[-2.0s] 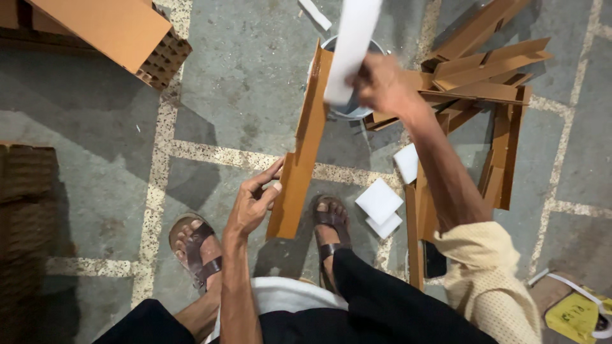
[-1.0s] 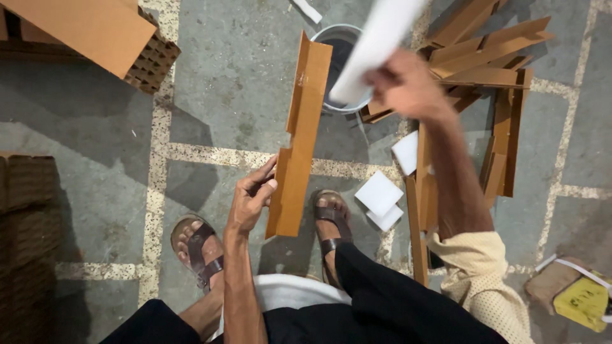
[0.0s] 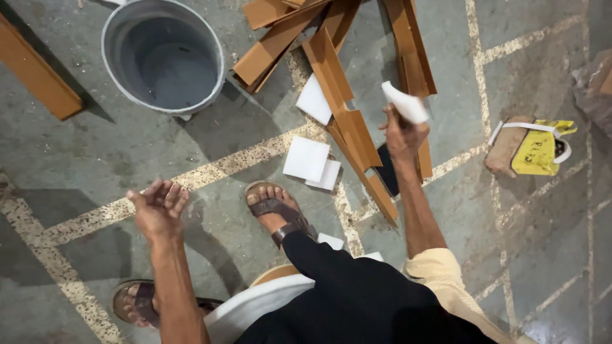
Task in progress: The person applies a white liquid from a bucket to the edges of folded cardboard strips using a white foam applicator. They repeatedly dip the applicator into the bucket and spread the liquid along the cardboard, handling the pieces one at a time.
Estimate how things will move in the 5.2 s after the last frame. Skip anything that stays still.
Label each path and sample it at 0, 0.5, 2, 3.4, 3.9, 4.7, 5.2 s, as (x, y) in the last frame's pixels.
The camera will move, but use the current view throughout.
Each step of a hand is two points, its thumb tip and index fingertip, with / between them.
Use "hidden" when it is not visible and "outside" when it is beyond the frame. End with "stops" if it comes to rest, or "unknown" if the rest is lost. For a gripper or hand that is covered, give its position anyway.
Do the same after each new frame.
white foam applicator strip: (405, 102) (393, 108) (143, 36) outside outside hidden hidden
notched folded cardboard strip: (342, 103) (349, 99) (91, 138) outside outside outside outside
left hand: (128, 195)/(162, 183) (171, 160)/(195, 152) (70, 203)/outside unknown
right hand: (389, 107)/(397, 96) (374, 123)/(409, 100) (106, 169)/(120, 7) (87, 131)/outside (53, 276)/(10, 264) (72, 152)/outside outside

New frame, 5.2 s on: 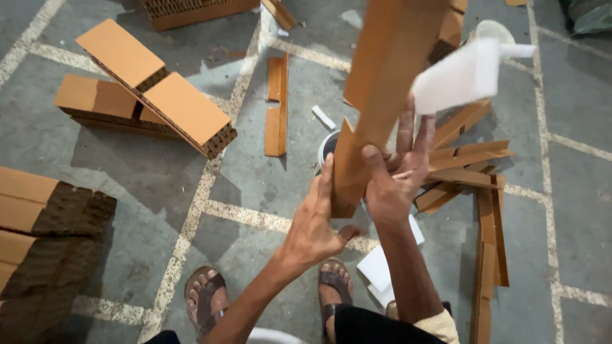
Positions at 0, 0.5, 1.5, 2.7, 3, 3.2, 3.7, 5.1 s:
white foam applicator strip: (457, 78) (402, 140) (356, 166) (443, 127) (407, 149) (443, 122) (465, 111) (417, 150)
notched folded cardboard strip: (375, 105) (262, 130) (322, 159) (347, 184) (353, 182) (358, 184) (362, 185) (349, 173)
left hand: (361, 227)/(320, 151) (288, 200)/(279, 169) (302, 216)/(315, 205) (313, 241)/(325, 216) (318, 248)/(332, 221) (319, 248)/(334, 222) (324, 248)/(338, 221) (322, 241)/(333, 213)
right hand: (368, 145)/(433, 100) (397, 140)/(402, 129) (355, 186)/(360, 182) (410, 141)/(412, 142) (396, 136)/(402, 122) (427, 120)/(438, 109) (431, 117)/(444, 108) (386, 169)/(383, 166)

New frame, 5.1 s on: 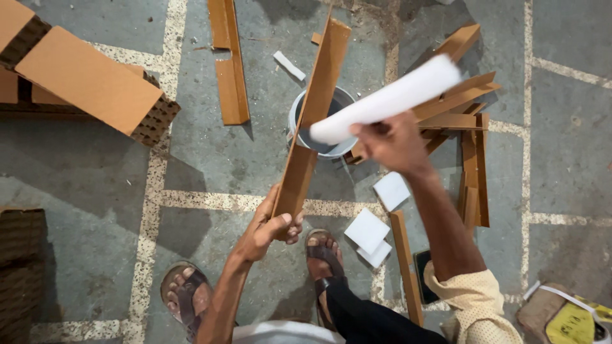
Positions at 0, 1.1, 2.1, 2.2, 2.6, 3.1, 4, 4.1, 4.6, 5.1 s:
white foam applicator strip: (385, 101) (391, 112) (468, 42) (469, 41) (414, 107) (502, 52) (500, 28) (447, 54) (472, 70) (504, 46)
notched folded cardboard strip: (309, 134) (310, 139) (324, 153) (324, 153) (321, 148) (320, 150) (324, 146) (320, 146) (328, 146) (324, 145)
left hand: (287, 218)/(296, 181) (276, 216)/(296, 189) (279, 229)/(304, 201) (279, 229)/(302, 199) (271, 225)/(296, 198) (268, 227)/(294, 199) (281, 233)/(288, 177) stops
right hand: (352, 127)/(348, 124) (347, 120)/(353, 107) (412, 33)/(413, 43) (410, 36)/(414, 44) (370, 113)/(375, 106) (440, 45)/(439, 48) (421, 51)/(424, 45) (392, 87)/(398, 74) (438, 51)/(440, 45) (453, 43)/(458, 35)

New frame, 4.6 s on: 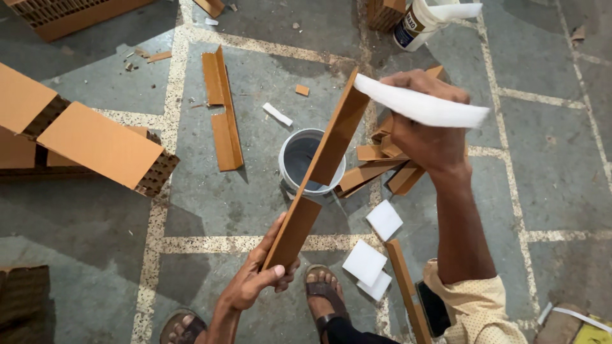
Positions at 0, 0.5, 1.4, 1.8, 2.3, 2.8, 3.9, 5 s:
white foam applicator strip: (421, 105) (442, 82) (441, 88) (379, 111) (390, 164) (375, 165) (384, 62) (356, 135)
notched folded cardboard strip: (315, 183) (310, 183) (303, 179) (305, 175) (299, 169) (292, 172) (295, 182) (296, 181)
left hand: (280, 271)/(283, 216) (279, 270)/(281, 214) (278, 262)/(277, 208) (280, 262)/(280, 207) (279, 258)/(279, 203) (271, 251)/(281, 212) (247, 253)/(286, 248) (249, 254)/(286, 240)
right hand: (389, 93)/(389, 88) (401, 85)/(403, 78) (388, 93)/(389, 86) (347, 126)/(347, 122) (349, 168)/(346, 162) (341, 176)/(340, 168) (340, 70)/(352, 66) (317, 149)/(330, 145)

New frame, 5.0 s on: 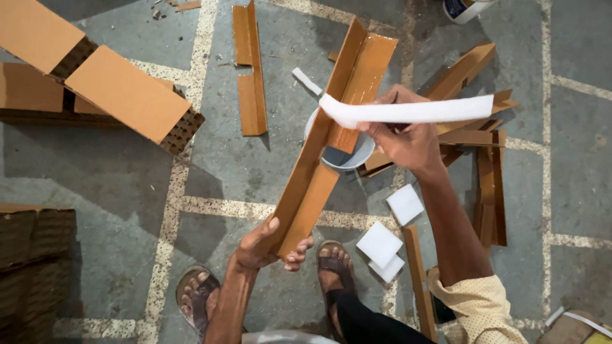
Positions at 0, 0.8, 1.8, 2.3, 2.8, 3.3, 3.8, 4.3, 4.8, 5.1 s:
white foam applicator strip: (405, 112) (446, 103) (415, 141) (347, 115) (333, 125) (377, 120) (358, 144) (293, 166) (331, 163) (326, 169)
notched folded cardboard strip: (327, 153) (328, 151) (298, 139) (279, 139) (279, 135) (284, 138) (283, 170) (279, 175) (268, 186) (247, 182)
left hand: (271, 220)/(307, 211) (273, 221)/(309, 206) (255, 213)/(297, 215) (231, 204)/(282, 207) (231, 204)/(287, 212) (249, 202)/(295, 207) (258, 208)/(295, 211) (260, 212)/(285, 201) (237, 203)/(266, 190) (159, 232)/(189, 185)
right hand: (359, 122)/(374, 119) (386, 104)/(404, 101) (372, 151)/(382, 138) (342, 128)/(343, 120) (333, 136)/(337, 139) (369, 128)/(369, 133) (353, 156)/(350, 159) (280, 184)/(284, 178) (313, 178)/(315, 174) (307, 177)/(308, 173)

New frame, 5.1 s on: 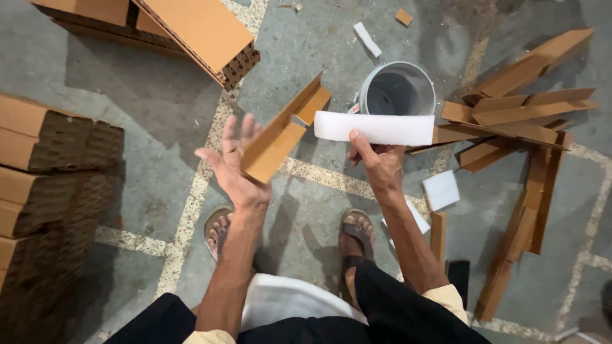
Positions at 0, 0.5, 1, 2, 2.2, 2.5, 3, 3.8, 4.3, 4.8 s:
white foam applicator strip: (374, 128) (378, 125) (381, 127) (351, 156) (349, 154) (347, 156) (343, 158) (396, 146) (362, 161) (377, 165)
notched folded cardboard strip: (290, 125) (281, 114) (281, 138) (292, 141) (291, 141) (288, 142) (281, 142) (301, 142) (298, 141) (304, 140)
left hand: (200, 152)/(231, 116) (270, 151)/(226, 122) (267, 151)/(217, 102) (268, 159)/(247, 114) (270, 160)/(248, 115) (277, 162)/(254, 116) (283, 164)/(261, 117) (290, 161)/(279, 125) (289, 158)/(279, 126) (293, 155)/(282, 123)
right hand: (353, 132)/(354, 128) (357, 127)/(359, 124) (362, 133)/(363, 128) (326, 158)/(323, 164) (329, 158)/(326, 165) (329, 162)/(324, 167) (320, 166)/(316, 172) (378, 161)/(376, 147) (334, 144)/(342, 133) (351, 158)/(354, 147)

